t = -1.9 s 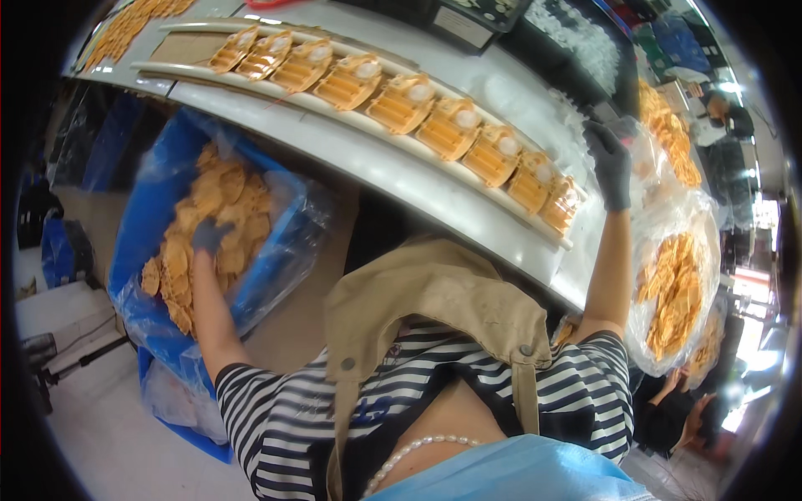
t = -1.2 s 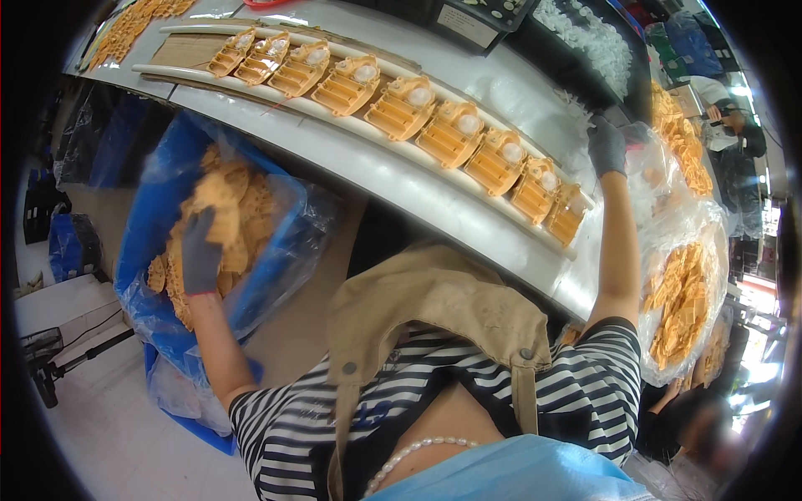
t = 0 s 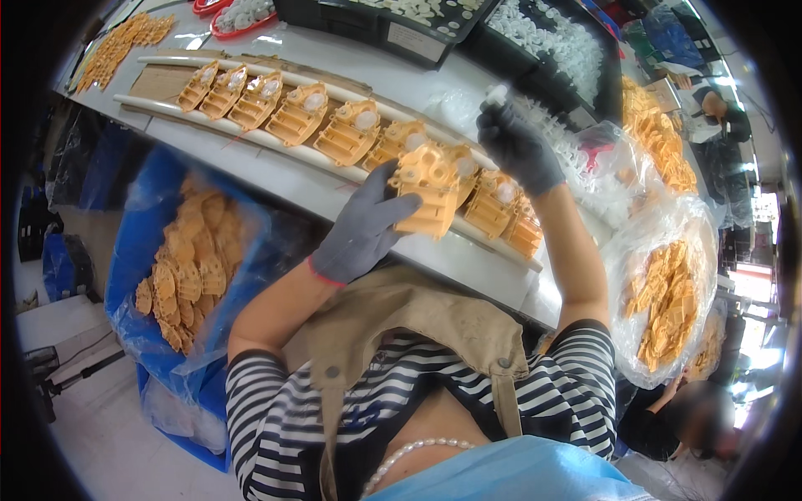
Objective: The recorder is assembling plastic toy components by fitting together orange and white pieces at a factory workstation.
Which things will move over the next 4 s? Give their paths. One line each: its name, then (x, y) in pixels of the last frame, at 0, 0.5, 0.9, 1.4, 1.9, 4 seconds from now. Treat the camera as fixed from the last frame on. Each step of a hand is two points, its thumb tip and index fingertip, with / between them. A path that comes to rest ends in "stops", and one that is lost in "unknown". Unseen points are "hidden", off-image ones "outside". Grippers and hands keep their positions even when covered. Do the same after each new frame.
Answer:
orange plastic toy housing: (426, 189) (439, 185) (424, 183) (201, 106) (171, 79) (178, 83)
small white plastic gear: (497, 95) (448, 159) (432, 162) (212, 85) (180, 67) (186, 73)
left hand: (414, 200)/(417, 165) (426, 204)/(428, 176) (408, 188)/(417, 159) (201, 118)/(206, 97) (165, 67)/(169, 65) (177, 201)/(179, 198)
right hand: (503, 106)/(486, 97) (474, 171)/(462, 156) (466, 181)/(445, 166) (545, 116)/(545, 104) (555, 134)/(555, 122) (485, 105)/(476, 102)

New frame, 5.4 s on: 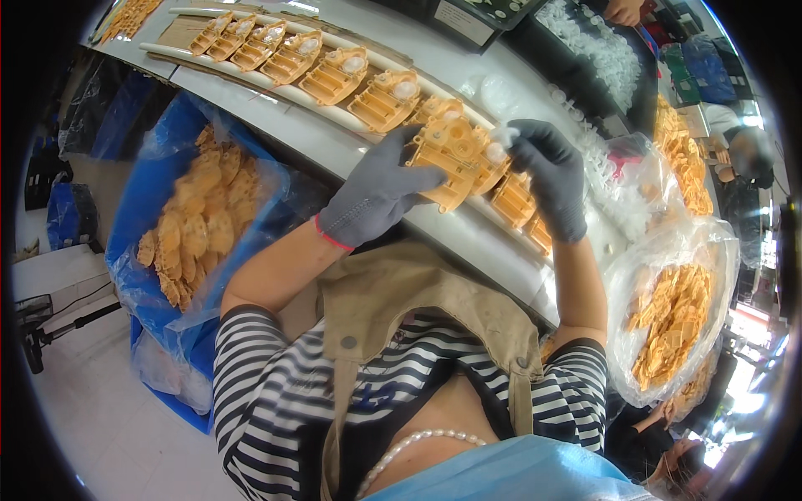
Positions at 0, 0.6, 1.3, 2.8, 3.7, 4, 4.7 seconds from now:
orange plastic toy housing: (447, 159) (454, 168) (454, 168) (180, 44) (191, 32) (191, 32) hidden
small white plastic gear: (504, 135) (470, 152) (470, 155) (189, 35) (201, 24) (201, 24) hidden
small white plastic gear: hidden hidden hidden hidden (502, 92) (507, 94) (544, 81)
left hand: (439, 172)/(437, 132) (450, 182)/(449, 139) (454, 185)/(452, 136) (172, 33)/(177, 28) (152, 46)/(147, 41) (142, 114)/(134, 109) (198, 167)/(195, 161)
right hand: (513, 139)/(509, 128) (496, 174)/(481, 155) (492, 184)/(491, 161) (579, 124)/(573, 115) (516, 93)/(507, 90) (508, 93)/(507, 92) (546, 109)/(534, 90)

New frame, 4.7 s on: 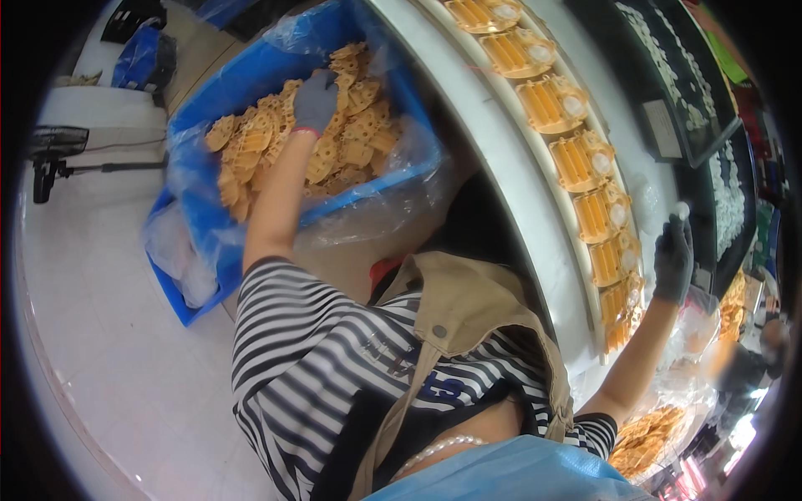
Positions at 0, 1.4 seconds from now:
left hand: (329, 79)/(328, 70) (315, 93)/(302, 81)

